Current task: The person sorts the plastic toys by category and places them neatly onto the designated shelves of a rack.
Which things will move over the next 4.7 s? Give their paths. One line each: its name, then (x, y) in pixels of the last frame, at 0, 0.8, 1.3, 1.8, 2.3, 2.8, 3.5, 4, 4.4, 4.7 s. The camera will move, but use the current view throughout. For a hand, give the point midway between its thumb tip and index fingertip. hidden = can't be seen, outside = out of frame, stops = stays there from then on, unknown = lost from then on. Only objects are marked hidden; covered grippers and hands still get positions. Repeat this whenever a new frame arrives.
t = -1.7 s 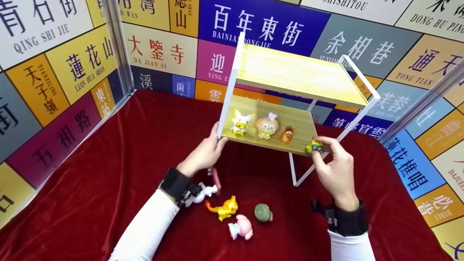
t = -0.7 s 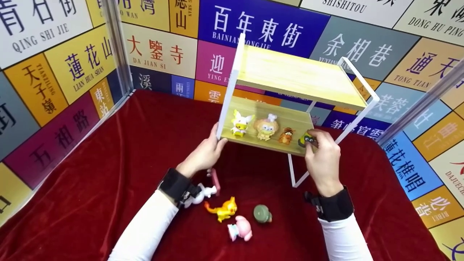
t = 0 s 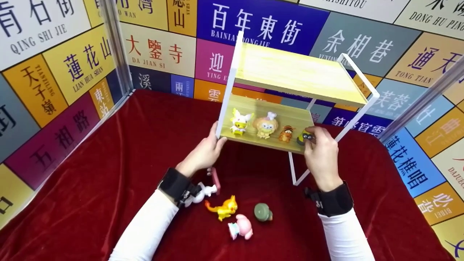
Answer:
right hand: (311, 131) (311, 133) (313, 133) (319, 137) (311, 142) (295, 150) (262, 168) (238, 199) (232, 209) (231, 211)

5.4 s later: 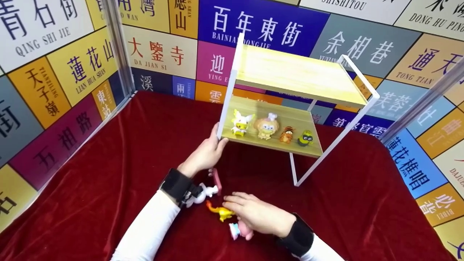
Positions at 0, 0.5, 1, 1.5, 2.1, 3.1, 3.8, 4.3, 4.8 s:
yellow Pikachu figure with orange hood: (225, 212) (227, 212) (231, 210) (235, 207) (252, 187) (271, 176) (270, 171) (273, 167) (271, 166)
right hand: (237, 210) (237, 207) (241, 207) (243, 203) (257, 187) (269, 172) (271, 165) (273, 163) (274, 159)

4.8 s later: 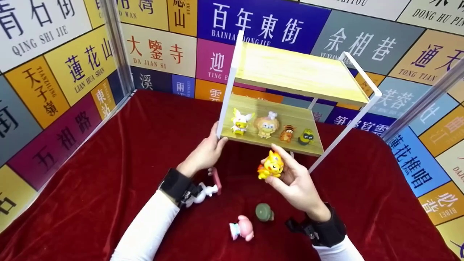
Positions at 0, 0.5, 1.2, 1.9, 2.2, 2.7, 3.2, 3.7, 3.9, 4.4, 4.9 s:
yellow Pikachu figure with orange hood: (271, 166) (285, 134) (275, 60) (266, 58) (264, 59) stops
right hand: (274, 158) (287, 129) (277, 56) (268, 54) (266, 55) (264, 52) (276, 47) (322, 94) (314, 130) (281, 181) (266, 207)

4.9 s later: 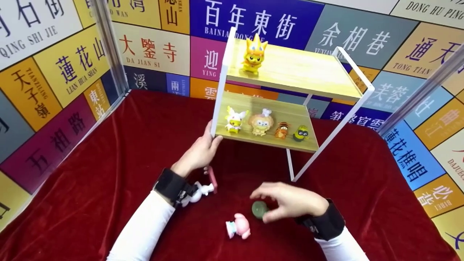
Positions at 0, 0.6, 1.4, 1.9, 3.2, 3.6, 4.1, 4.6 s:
green rubber duck: (260, 210) (260, 210) (262, 205) (264, 201) (264, 197) (265, 194) (262, 189) (262, 189)
right hand: (262, 205) (264, 210) (265, 207) (262, 204) (259, 195) (260, 191) (260, 184) (262, 189)

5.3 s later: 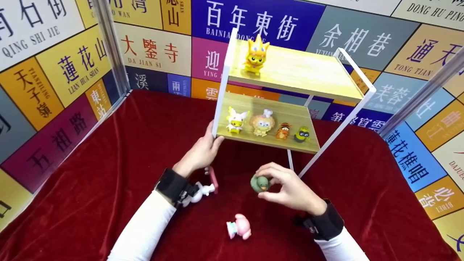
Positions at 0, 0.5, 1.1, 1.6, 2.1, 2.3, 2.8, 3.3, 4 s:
green rubber duck: (260, 183) (275, 155) (293, 72) (286, 66) (282, 68) stops
right hand: (261, 183) (279, 155) (298, 68) (290, 64) (285, 66) (284, 66) (284, 67) (283, 68) (305, 60)

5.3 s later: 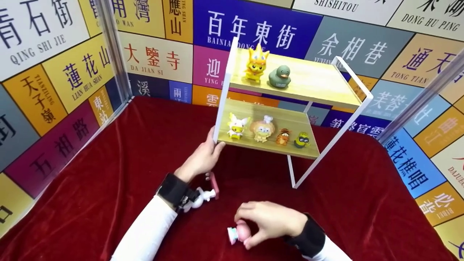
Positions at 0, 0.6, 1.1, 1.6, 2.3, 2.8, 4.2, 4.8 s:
pink hooded figure with blue-white base: (240, 233) (240, 234) (240, 235) (240, 234) (243, 231) (244, 228) (246, 214) (245, 208)
right hand: (246, 231) (245, 236) (247, 235) (250, 234) (251, 232) (250, 228) (246, 216) (246, 204)

